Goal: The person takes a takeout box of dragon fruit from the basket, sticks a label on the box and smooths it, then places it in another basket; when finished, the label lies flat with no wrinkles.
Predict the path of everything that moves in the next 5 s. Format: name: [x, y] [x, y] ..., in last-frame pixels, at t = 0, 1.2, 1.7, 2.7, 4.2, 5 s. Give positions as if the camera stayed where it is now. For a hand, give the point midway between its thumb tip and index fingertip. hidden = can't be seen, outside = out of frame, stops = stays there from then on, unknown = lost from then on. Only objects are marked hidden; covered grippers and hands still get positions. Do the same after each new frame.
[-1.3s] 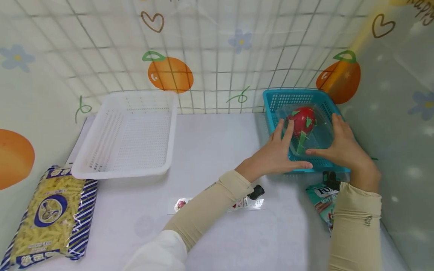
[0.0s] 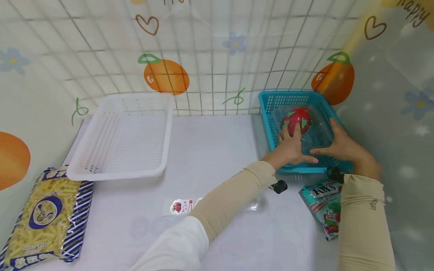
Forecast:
clear takeout box of dragon fruit: [302, 129] [300, 128] [300, 128] [302, 128] [312, 119] [304, 115]
left hand: [306, 140] [303, 138] [299, 137] [299, 136] [307, 127] [298, 124]

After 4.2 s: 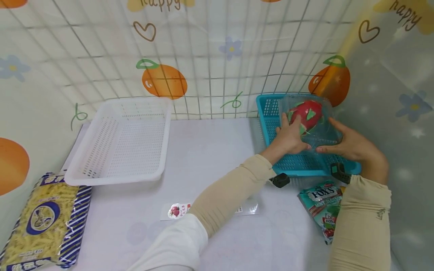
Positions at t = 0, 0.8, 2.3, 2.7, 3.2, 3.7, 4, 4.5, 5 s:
clear takeout box of dragon fruit: [309, 122] [300, 118] [242, 122] [225, 125] [217, 126] [216, 129] [216, 130] [216, 134] [215, 136]
left hand: [304, 130] [295, 126] [232, 133] [217, 138] [209, 140] [208, 141] [208, 142] [208, 145] [208, 147]
right hand: [321, 132] [312, 129] [252, 132] [236, 137] [228, 138] [225, 139] [225, 140] [224, 143] [224, 145]

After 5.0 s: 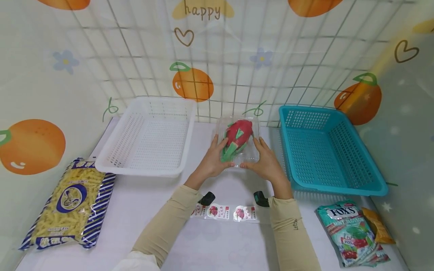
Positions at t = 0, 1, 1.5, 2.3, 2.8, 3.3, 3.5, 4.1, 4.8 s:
label backing strip: [231, 213] [231, 213] [231, 213] [231, 213] [231, 213] [229, 213] [229, 213] [235, 209] [228, 195]
dragon fruit label sticker: [218, 212] [218, 212] [218, 212] [218, 212] [218, 212] [217, 212] [217, 212] [223, 208] [228, 183]
left hand: [229, 150] [229, 152] [229, 151] [211, 167] [208, 198] [207, 207] [206, 210] [206, 205] [227, 156]

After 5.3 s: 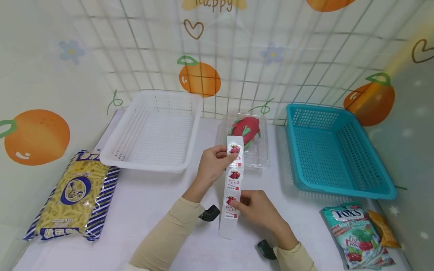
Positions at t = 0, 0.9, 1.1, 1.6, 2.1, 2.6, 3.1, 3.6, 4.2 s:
label backing strip: [232, 191] [231, 192] [229, 192] [229, 193] [229, 193] [229, 194] [225, 201] [212, 216] [213, 216]
dragon fruit label sticker: [234, 180] [231, 181] [231, 181] [231, 181] [231, 182] [231, 185] [230, 189] [236, 192] [234, 193]
left hand: [234, 153] [231, 154] [232, 155] [233, 157] [234, 159] [228, 161] [215, 175] [206, 180] [230, 182]
right hand: [230, 203] [233, 171] [232, 171] [232, 173] [234, 176] [233, 185] stops

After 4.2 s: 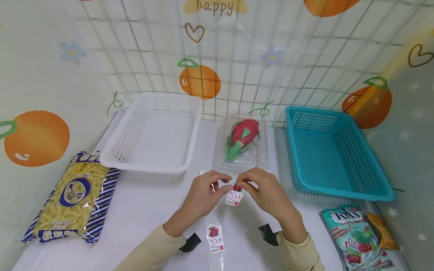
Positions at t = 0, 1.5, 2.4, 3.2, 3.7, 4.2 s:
dragon fruit label sticker: [235, 195] [242, 158] [247, 135] stops
left hand: [230, 184] [239, 147] [243, 125] stops
right hand: [236, 185] [243, 169] [248, 144] stops

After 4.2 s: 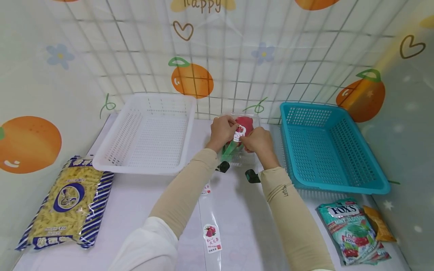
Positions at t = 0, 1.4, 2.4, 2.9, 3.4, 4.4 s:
left hand: [235, 125] [226, 133] [224, 148] [225, 148] unknown
right hand: [242, 142] [253, 132] [253, 149] [252, 150] [252, 149] [251, 145]

